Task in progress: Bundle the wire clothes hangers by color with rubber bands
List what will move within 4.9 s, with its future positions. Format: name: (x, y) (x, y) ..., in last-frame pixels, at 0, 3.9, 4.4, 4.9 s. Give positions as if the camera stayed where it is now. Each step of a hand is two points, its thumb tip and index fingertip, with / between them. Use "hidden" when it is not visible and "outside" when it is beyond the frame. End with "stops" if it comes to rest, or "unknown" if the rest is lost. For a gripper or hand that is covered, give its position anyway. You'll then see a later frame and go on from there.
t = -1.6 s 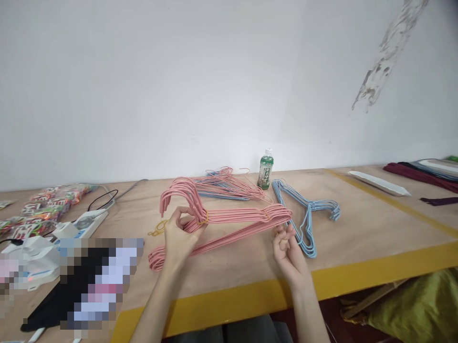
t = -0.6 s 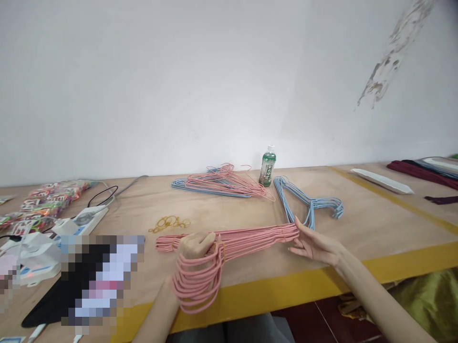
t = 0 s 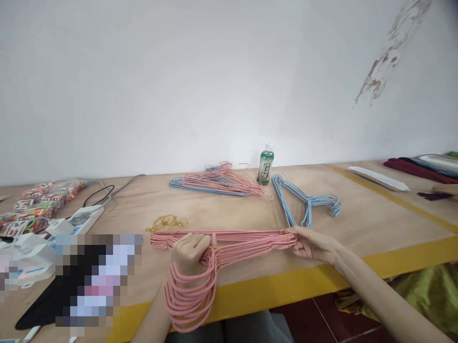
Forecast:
bundle of pink wire hangers: (223, 249) (213, 243) (215, 242) (218, 237)
right hand: (286, 230)/(283, 233) (272, 211)/(262, 214) (279, 215)/(266, 213) (286, 225)/(280, 221)

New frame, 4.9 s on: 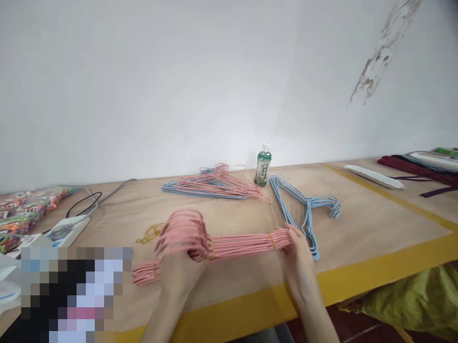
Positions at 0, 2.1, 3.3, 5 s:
bundle of pink wire hangers: (216, 248) (253, 248) (264, 252) hidden
bunch of blue wire hangers: (301, 211) (301, 211) hidden (334, 221)
right hand: (288, 231)/(281, 227) (283, 296)/(276, 282) unknown

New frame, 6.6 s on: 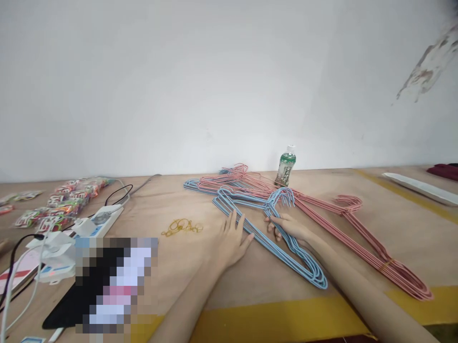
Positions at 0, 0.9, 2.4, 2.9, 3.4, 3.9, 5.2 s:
bunch of blue wire hangers: (270, 225) (267, 217) (265, 230) (267, 229) (264, 228) (263, 232) (253, 235)
right hand: (267, 216)/(267, 222) (269, 208)/(273, 206) (274, 222)/(276, 226) (286, 201)/(284, 203) (284, 208)/(282, 211) (280, 213)/(278, 216) (274, 221)/(278, 234)

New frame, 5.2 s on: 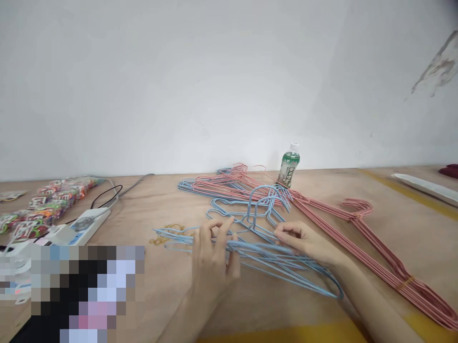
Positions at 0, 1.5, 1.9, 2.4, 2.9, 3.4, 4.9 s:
bunch of blue wire hangers: (250, 250) (246, 270) (245, 271) (244, 271) (246, 273) (246, 273) (249, 281)
left hand: (229, 241)/(234, 221) (231, 260)/(236, 266) (230, 257)/(236, 265) (228, 254)/(235, 258) (229, 265)/(241, 241) (229, 266)/(242, 257) (237, 250)/(241, 254)
right hand: (275, 234)/(280, 247) (276, 229)/(284, 230) (279, 229)/(281, 231) (280, 222)/(283, 228) (281, 225)/(284, 232) (282, 221)/(282, 220) (272, 235)/(270, 240)

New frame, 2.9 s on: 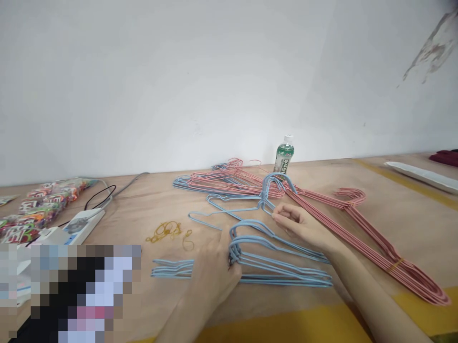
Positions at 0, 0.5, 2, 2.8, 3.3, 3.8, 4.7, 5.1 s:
bunch of blue wire hangers: (241, 265) (241, 264) (243, 271) (240, 263) (218, 260) (232, 266) (241, 273) (242, 270)
left hand: (224, 258)/(235, 234) (224, 259)/(237, 250) (232, 243)/(236, 247) (222, 250)/(232, 243) (209, 237)/(210, 244) (221, 248)/(227, 237) (235, 261)/(245, 257) (229, 267)/(243, 256)
right hand: (274, 216)/(278, 223) (277, 212)/(276, 212) (262, 225)/(261, 230) (264, 218)/(271, 215) (274, 213)/(275, 215) (282, 211)/(289, 215) (259, 254)/(254, 255) (251, 258)/(248, 257)

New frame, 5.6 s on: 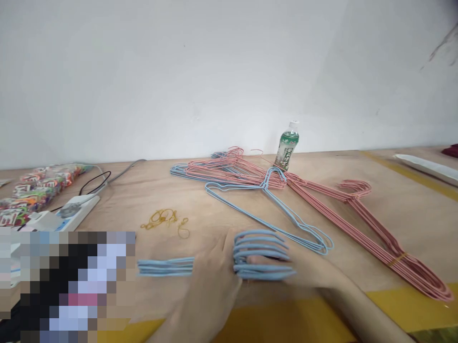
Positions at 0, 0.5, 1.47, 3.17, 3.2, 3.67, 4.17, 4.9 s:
left hand: (230, 256)/(243, 251) (224, 259)/(235, 250) (221, 251)/(230, 248) (228, 251)/(241, 230) (228, 250)/(240, 228) (228, 255)/(237, 253) (227, 264)/(235, 268) (233, 257)/(239, 227)
right hand: (252, 255)/(249, 267) (282, 205)/(287, 211) (305, 199)/(304, 205) unknown

